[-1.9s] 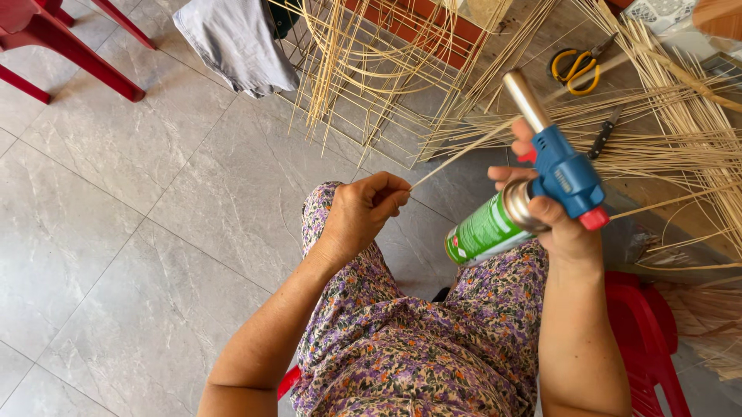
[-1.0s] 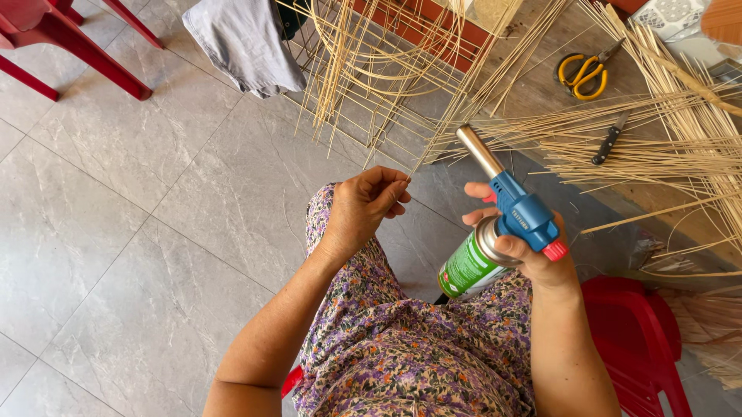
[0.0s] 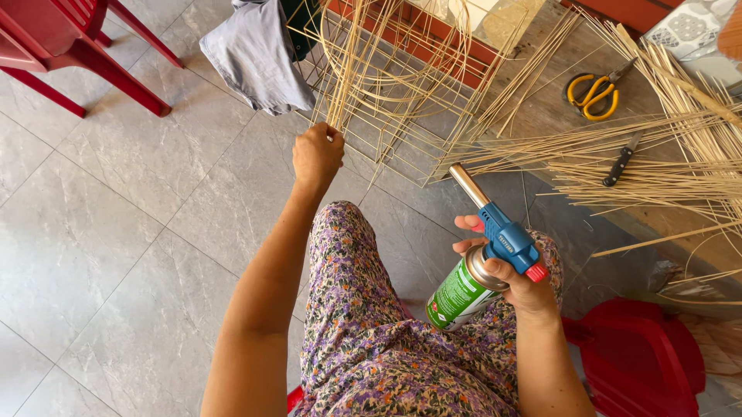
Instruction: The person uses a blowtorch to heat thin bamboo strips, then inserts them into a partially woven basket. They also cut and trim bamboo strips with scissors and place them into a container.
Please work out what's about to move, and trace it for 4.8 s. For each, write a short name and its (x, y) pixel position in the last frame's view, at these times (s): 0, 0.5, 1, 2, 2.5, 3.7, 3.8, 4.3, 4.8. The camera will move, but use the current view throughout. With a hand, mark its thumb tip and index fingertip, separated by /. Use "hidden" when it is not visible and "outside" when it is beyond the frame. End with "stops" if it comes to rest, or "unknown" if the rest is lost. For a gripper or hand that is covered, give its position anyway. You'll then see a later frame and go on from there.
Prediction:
blue blowtorch with green gas canister: (487, 262) (489, 259) (500, 262) (544, 266) (523, 283) (647, 235) (661, 234) (658, 227) (500, 255)
single thin bamboo strip: hidden hidden (420, 109) (471, 169) (457, 179) (450, 186) (452, 185) (439, 186) (363, 86)
left hand: (337, 132)/(337, 138) (385, 146)/(374, 146) (397, 171)/(402, 167) (413, 229)/(422, 220) (404, 224)/(413, 215) (369, 241)/(377, 228) (368, 241)/(376, 229) (363, 239)/(369, 230) (359, 154)/(361, 153)
right hand: (488, 264)/(474, 220) (494, 260)/(478, 220) (505, 262)/(490, 218) (560, 272)/(540, 210) (532, 295)/(508, 236) (675, 237)/(660, 181) (689, 233)/(673, 183) (687, 221)/(672, 177) (503, 255)/(491, 214)

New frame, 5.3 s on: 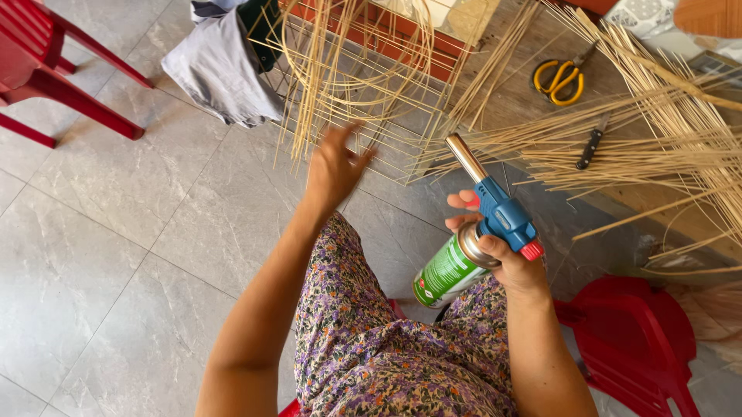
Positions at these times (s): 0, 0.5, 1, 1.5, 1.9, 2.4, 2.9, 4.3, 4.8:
blue blowtorch with green gas canister: (479, 241) (452, 232) (445, 232) (436, 228) (442, 227) (440, 222) (445, 250) (454, 176) (450, 173)
left hand: (377, 153)/(359, 122) (468, 281)/(432, 186) (460, 272)/(418, 182) (453, 267)/(410, 179) (455, 266)/(421, 179) (457, 265)/(421, 175) (450, 289)/(423, 192) (442, 228)/(443, 208) (341, 28)/outside
right hand: (485, 241)/(469, 195) (467, 257)/(499, 198) (480, 237)/(499, 232) (469, 231)/(485, 225) (475, 229)/(491, 233) (474, 221)/(489, 228) (460, 273)/(477, 225) (459, 173)/(478, 171) (456, 180)/(463, 177)

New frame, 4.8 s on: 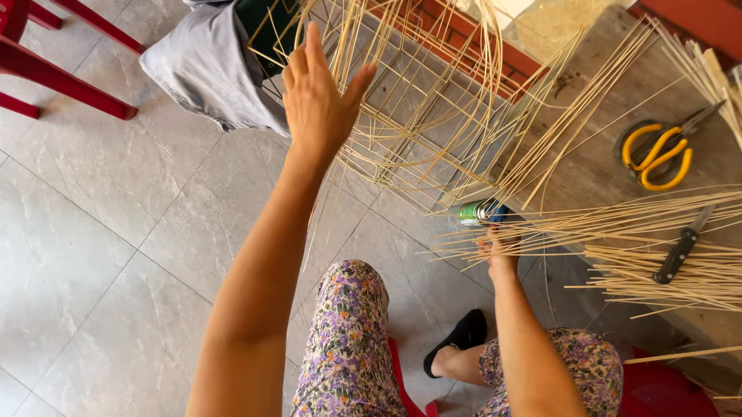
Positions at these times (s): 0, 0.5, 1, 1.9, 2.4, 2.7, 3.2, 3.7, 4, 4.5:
bundle of thin bamboo strips: (344, 46) (355, 31) (432, 93) (739, 69) outside (699, 375) (467, 166) (493, 136) (483, 136) (496, 142)
yellow-handled scissors: (663, 148) (663, 148) (663, 148) (663, 148) (663, 148) (663, 148) (663, 148) (642, 137) (664, 133) (562, 140)
left hand: (375, 63)/(307, 16) (341, 72)/(339, 70) outside (734, 110)/(721, 106) (659, 354)/(628, 339) outside (432, 274)/(438, 300) (466, 227)/(474, 242) (467, 223)/(474, 241) (469, 227)/(480, 248)
right hand: (488, 225)/(496, 220) (483, 262)/(484, 251) (491, 287)/(478, 269) (580, 271)/(570, 252) outside outside outside (616, 150)/(659, 140) (636, 152)/(670, 140) (556, 162)/(579, 144)

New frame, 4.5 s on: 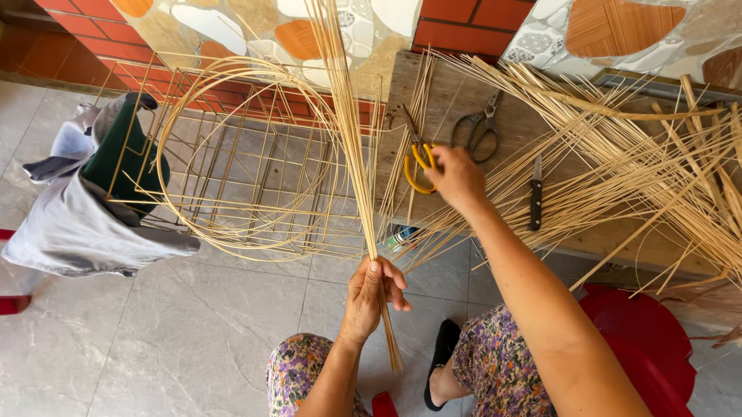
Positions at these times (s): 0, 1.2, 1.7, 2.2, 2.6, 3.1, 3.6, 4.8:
bundle of thin bamboo strips: (359, 185) (381, 186) (381, 180) (431, 147) (614, 198) outside hidden hidden
yellow-handled scissors: (419, 158) (421, 158) (434, 159) (434, 159) (434, 159) (434, 159) (434, 159) hidden
large black metal scissors: (479, 129) (479, 129) (484, 128) (541, 149) outside hidden hidden hidden
left hand: (372, 262)/(391, 275) (379, 258)/(399, 271) (377, 273)/(390, 292) (407, 237)/(418, 253) (528, 307)/(534, 329) outside unknown
right hand: (428, 175)/(437, 154) (424, 173)/(441, 148) (477, 155)/(498, 130) (497, 205)/(486, 187) outside/(710, 239) unknown

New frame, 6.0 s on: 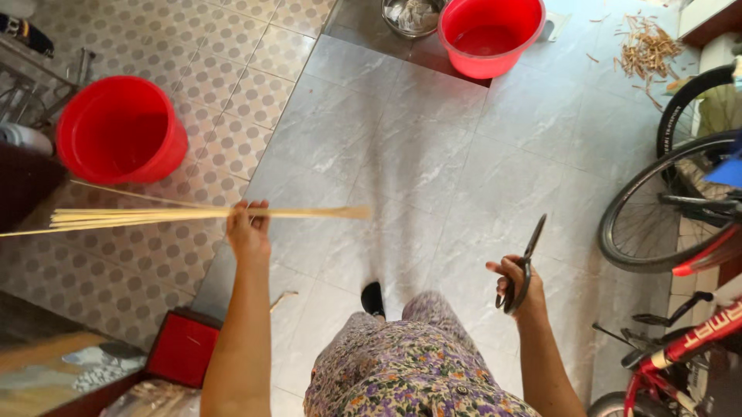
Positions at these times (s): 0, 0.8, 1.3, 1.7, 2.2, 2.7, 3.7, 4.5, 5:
bundle of thin bamboo strips: (203, 214) outside outside outside outside outside (433, 20) outside outside
large black metal scissors: (521, 270) (476, 24) outside outside outside outside outside stops
left hand: (238, 208)/(243, 204) outside outside outside outside outside (431, 4)/(435, 3) outside outside
right hand: (506, 260)/(506, 257) (464, 17)/(463, 22) outside outside outside outside outside stops

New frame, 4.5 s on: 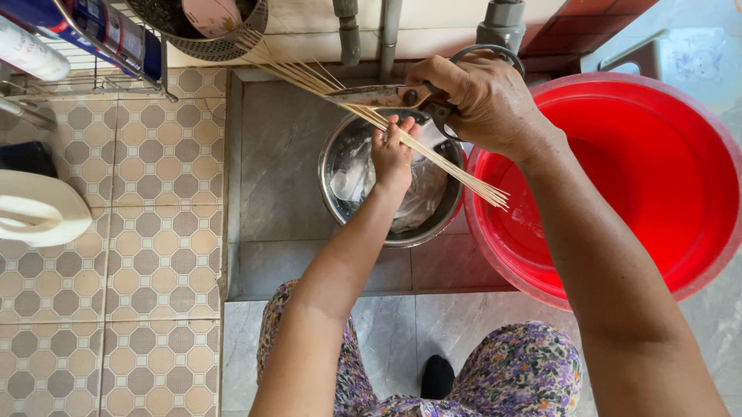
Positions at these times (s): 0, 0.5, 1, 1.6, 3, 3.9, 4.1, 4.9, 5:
bundle of thin bamboo strips: (383, 123) (309, 106) (364, 129) (452, 166) (322, 115) (316, 172) (333, 181) hidden hidden
large black metal scissors: (422, 98) (420, 96) (422, 95) (419, 97) (415, 63) (411, 84) (425, 80) outside hidden
left hand: (392, 124)/(396, 119) (328, 108)/(326, 97) (374, 122)/(382, 122) (463, 169)/(465, 167) (359, 118)/(358, 111) (370, 176)/(378, 170) (384, 191)/(389, 180) unknown
right hand: (422, 104)/(418, 76) (426, 103)/(418, 77) (430, 103)/(419, 74) (428, 109)/(416, 78) (423, 70)/(411, 38) (424, 102)/(413, 59) (444, 117)/(444, 71) outside unknown

